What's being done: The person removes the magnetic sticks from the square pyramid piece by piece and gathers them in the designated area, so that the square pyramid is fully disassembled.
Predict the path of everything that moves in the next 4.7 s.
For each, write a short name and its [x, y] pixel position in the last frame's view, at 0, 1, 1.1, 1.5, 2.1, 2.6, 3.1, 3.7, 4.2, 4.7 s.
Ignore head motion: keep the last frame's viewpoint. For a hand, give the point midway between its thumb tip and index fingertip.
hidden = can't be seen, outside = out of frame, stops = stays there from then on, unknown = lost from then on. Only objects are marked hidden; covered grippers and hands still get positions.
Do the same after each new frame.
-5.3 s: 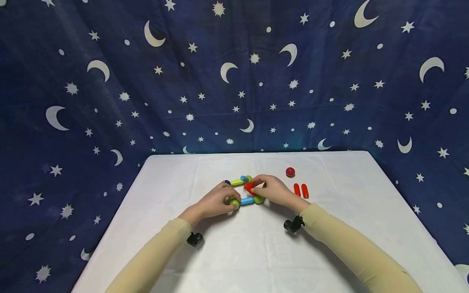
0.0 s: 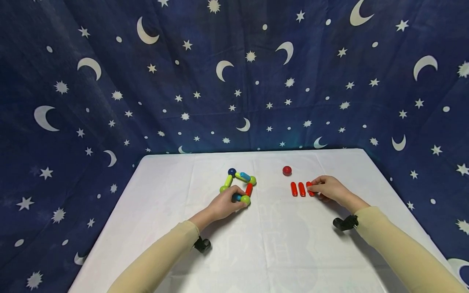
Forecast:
magnetic stick and ball frame: [239, 187] [239, 187] [241, 187] [244, 191] [247, 188] [249, 185] stops
light blue magnetic stick: [245, 176] [245, 176] [247, 177] [250, 183] [254, 182] [257, 185] [262, 186] [263, 186] [267, 181] [302, 176]
dark blue ball: [232, 172] [232, 172] [235, 172] [240, 175] [255, 172] [266, 174] stops
lime green magnetic stick: [229, 181] [229, 181] [231, 181] [234, 183] [245, 177] [255, 175] stops
lime green ball: [224, 189] [224, 189] [225, 189] [227, 191] [235, 180] [245, 172] stops
left hand: [247, 202] [247, 202] [248, 203] [248, 209] [242, 201] [240, 190] [260, 195] stops
right hand: [313, 188] [311, 175] [302, 173] [262, 180] [254, 185] [258, 187] [264, 187] [265, 184] [270, 179] [305, 174]

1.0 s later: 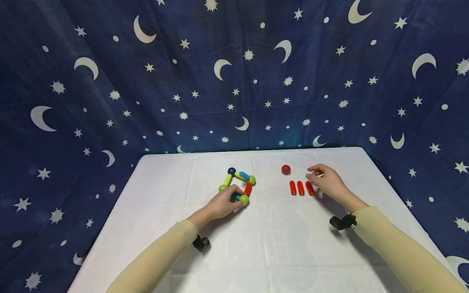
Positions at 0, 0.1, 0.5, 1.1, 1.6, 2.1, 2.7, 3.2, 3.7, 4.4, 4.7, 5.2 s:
magnetic stick and ball frame: [238, 186] [240, 186] [242, 191] [246, 187] [248, 184] stops
light blue magnetic stick: [244, 176] [245, 177] [249, 182] [252, 182] [256, 184] [261, 185] [262, 185] [266, 180] [300, 175] [319, 187] stops
dark blue ball: [232, 171] [234, 172] [239, 174] [254, 171] [265, 173] stops
lime green magnetic stick: [228, 180] [229, 180] [232, 183] [243, 176] [254, 174] stops
lime green ball: [222, 188] [223, 188] [226, 190] [233, 180] [243, 171] stops
left hand: [246, 201] [246, 202] [247, 208] [241, 200] [239, 189] [258, 195] stops
right hand: [310, 174] [301, 172] [261, 179] [252, 184] [257, 186] [262, 186] [263, 184] [268, 178] [304, 173] [321, 184] stops

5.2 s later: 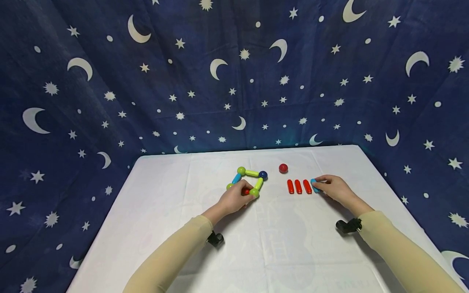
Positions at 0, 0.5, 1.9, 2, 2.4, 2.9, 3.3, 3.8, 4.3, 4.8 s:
magnetic stick and ball frame: [247, 182] [246, 182] [234, 183] [235, 183] [234, 182] [234, 182] [232, 184] [230, 197] [230, 201] [229, 204]
dark blue ball: [263, 175] [263, 175] [252, 190] [252, 190] [253, 189] [253, 189] [254, 187] stops
lime green magnetic stick: [252, 173] [252, 173] [246, 182] stops
left hand: [256, 194] [255, 195] [243, 194] [247, 194] [249, 194] [248, 195] [246, 199] [249, 181] [250, 184] [251, 185]
right hand: [317, 182] [321, 174] [254, 191] [255, 192] [254, 191] [254, 191] [256, 189] stops

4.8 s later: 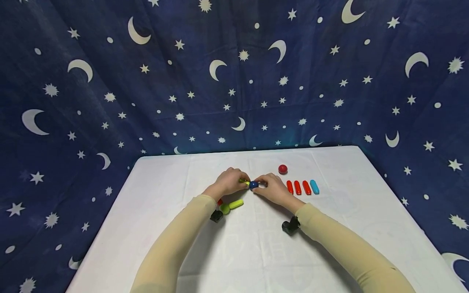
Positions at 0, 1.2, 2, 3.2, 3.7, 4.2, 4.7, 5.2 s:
dark blue ball: [254, 186] [255, 184] [298, 165] [294, 170] stops
left hand: [250, 185] [249, 189] [239, 185] [238, 183] [234, 180] [234, 181] [239, 183] [240, 184]
right hand: [256, 187] [258, 186] [301, 166] [297, 170] unknown

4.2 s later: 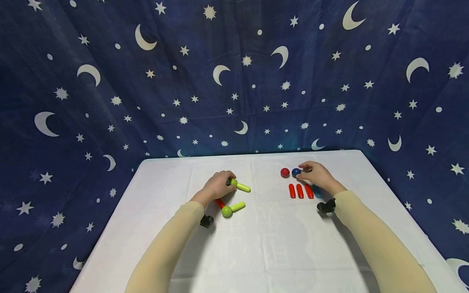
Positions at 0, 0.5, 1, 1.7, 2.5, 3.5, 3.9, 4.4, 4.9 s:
lime green magnetic stick: [243, 188] [248, 191] [247, 190] [248, 190] [273, 179] [323, 175] [326, 188] stops
right hand: [301, 171] [262, 184] [251, 195] [252, 194] [278, 182] [325, 178] [329, 187] [328, 189] [330, 186]

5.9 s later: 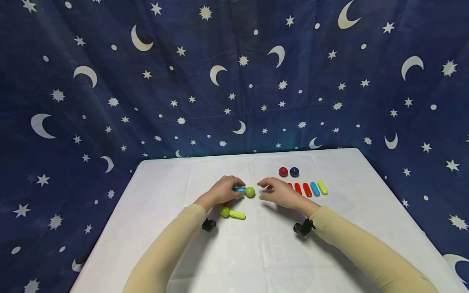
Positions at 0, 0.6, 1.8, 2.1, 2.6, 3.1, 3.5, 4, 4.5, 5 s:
lime green ball: [250, 192] [249, 192] [249, 191] [250, 192] [252, 193] [289, 170] [307, 166] [305, 171] stops
right hand: [261, 191] [252, 193] [251, 193] [252, 194] [254, 195] [290, 172] [310, 168] [309, 172] stops

